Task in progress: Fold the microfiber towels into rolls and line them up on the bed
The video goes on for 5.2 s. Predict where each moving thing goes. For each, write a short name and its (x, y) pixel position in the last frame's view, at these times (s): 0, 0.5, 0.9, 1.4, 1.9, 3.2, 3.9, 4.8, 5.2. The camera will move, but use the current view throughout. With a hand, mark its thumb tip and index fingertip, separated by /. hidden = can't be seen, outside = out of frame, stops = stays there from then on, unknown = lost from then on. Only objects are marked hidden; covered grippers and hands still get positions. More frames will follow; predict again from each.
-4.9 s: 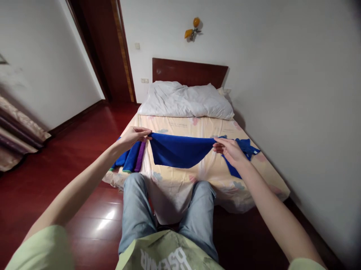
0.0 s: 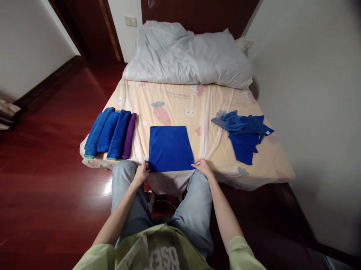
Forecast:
left hand: (149, 170)/(150, 164) (152, 169)/(150, 171) (146, 170)/(149, 167) (157, 155)/(158, 146) (160, 153)/(160, 144) (163, 141)/(161, 133) (153, 169)/(161, 161) (145, 167)/(152, 163) (147, 160)/(148, 158)
right hand: (191, 164)/(194, 165) (190, 161)/(194, 166) (190, 165)/(191, 162) (187, 143)/(185, 139) (183, 129)/(184, 128) (176, 138)/(178, 131) (188, 171)/(181, 160) (192, 170)/(185, 165) (191, 162)/(189, 159)

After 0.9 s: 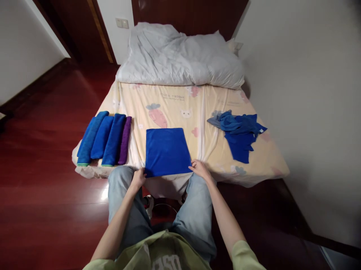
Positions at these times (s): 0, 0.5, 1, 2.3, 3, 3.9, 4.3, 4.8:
left hand: (144, 175)/(147, 172) (155, 158)/(155, 149) (157, 156)/(157, 147) (160, 144)/(158, 136) (151, 174)/(159, 165) (143, 172)/(150, 167) (145, 165)/(146, 163) (145, 159)/(145, 161)
right hand: (189, 167)/(189, 165) (184, 145)/(182, 141) (180, 131)/(180, 130) (174, 140)/(175, 133) (186, 173)/(180, 163) (190, 173)/(183, 168) (189, 164)/(187, 161) (189, 157)/(188, 157)

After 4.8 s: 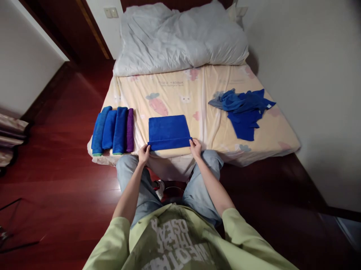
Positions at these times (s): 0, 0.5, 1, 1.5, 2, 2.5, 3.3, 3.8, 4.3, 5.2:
left hand: (150, 145)/(150, 147) (150, 146)/(150, 147) (150, 147)/(150, 147) (150, 148)/(150, 149) (150, 146)/(150, 149) (150, 145)/(150, 148) (150, 144)/(149, 146) (155, 150)/(158, 143) (151, 149)/(156, 143) (148, 156)/(155, 148)
right hand: (191, 140)/(190, 141) (190, 138)/(190, 140) (191, 139)/(191, 140) (191, 140)/(191, 141) (190, 141)/(191, 141) (192, 140)/(193, 141) (191, 138)/(191, 140) (190, 148)/(184, 141) (191, 146)/(184, 139) (193, 152)/(186, 146)

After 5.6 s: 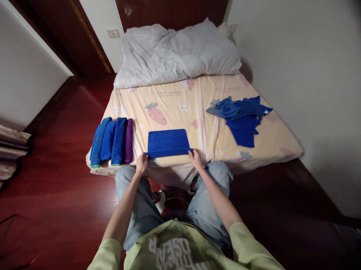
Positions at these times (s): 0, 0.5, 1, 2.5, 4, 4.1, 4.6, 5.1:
royal blue square microfiber towel: (168, 143) (169, 145) (168, 145) (168, 146) (168, 149) (168, 149) (168, 149) (168, 152)
left hand: (148, 155)/(148, 155) (148, 154)/(148, 156) (149, 154)/(149, 156) (148, 161)/(154, 153) (148, 157)/(147, 156) (148, 158)/(147, 153) (152, 163)/(154, 151) (149, 166)/(155, 156)

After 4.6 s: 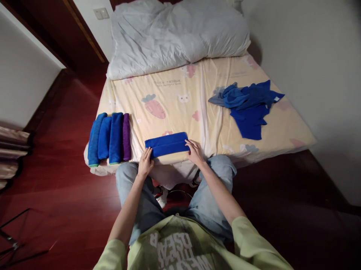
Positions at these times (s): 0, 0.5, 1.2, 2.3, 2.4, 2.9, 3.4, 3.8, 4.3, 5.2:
royal blue square microfiber towel: (167, 145) (167, 149) (167, 149) (168, 148) (168, 148) (168, 154) (128, 145) (105, 139) stops
left hand: (151, 160)/(153, 148) (149, 163)/(154, 153) (145, 153)/(144, 150) (150, 158)/(152, 149) (149, 157)/(153, 149) (148, 163)/(152, 159) (115, 173)/(121, 166) (106, 163)/(107, 154) (130, 182)/(128, 171) (138, 186)/(138, 181)
right hand: (190, 151)/(184, 144) (193, 152)/(184, 147) (189, 144)/(188, 145) (187, 150)/(183, 144) (187, 150)/(183, 144) (186, 150)/(183, 148) (145, 126)/(142, 126) (111, 117)/(109, 120) (152, 144)/(146, 141) (218, 171)/(217, 173)

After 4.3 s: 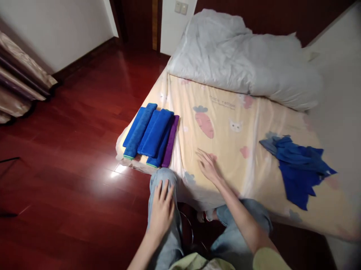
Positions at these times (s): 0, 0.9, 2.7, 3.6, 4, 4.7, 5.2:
long medium-blue microfiber towel: (298, 157) (298, 157) (310, 151) (237, 192) (237, 195) (229, 204) (251, 206)
left hand: (170, 198)/(174, 184) (180, 208)/(179, 200) unknown
right hand: (201, 162)/(195, 155) (269, 231)/(268, 232) (342, 166)/(335, 153) (228, 245)/(221, 222) (235, 234)/(228, 227) (277, 202)/(269, 199) outside/(359, 206)

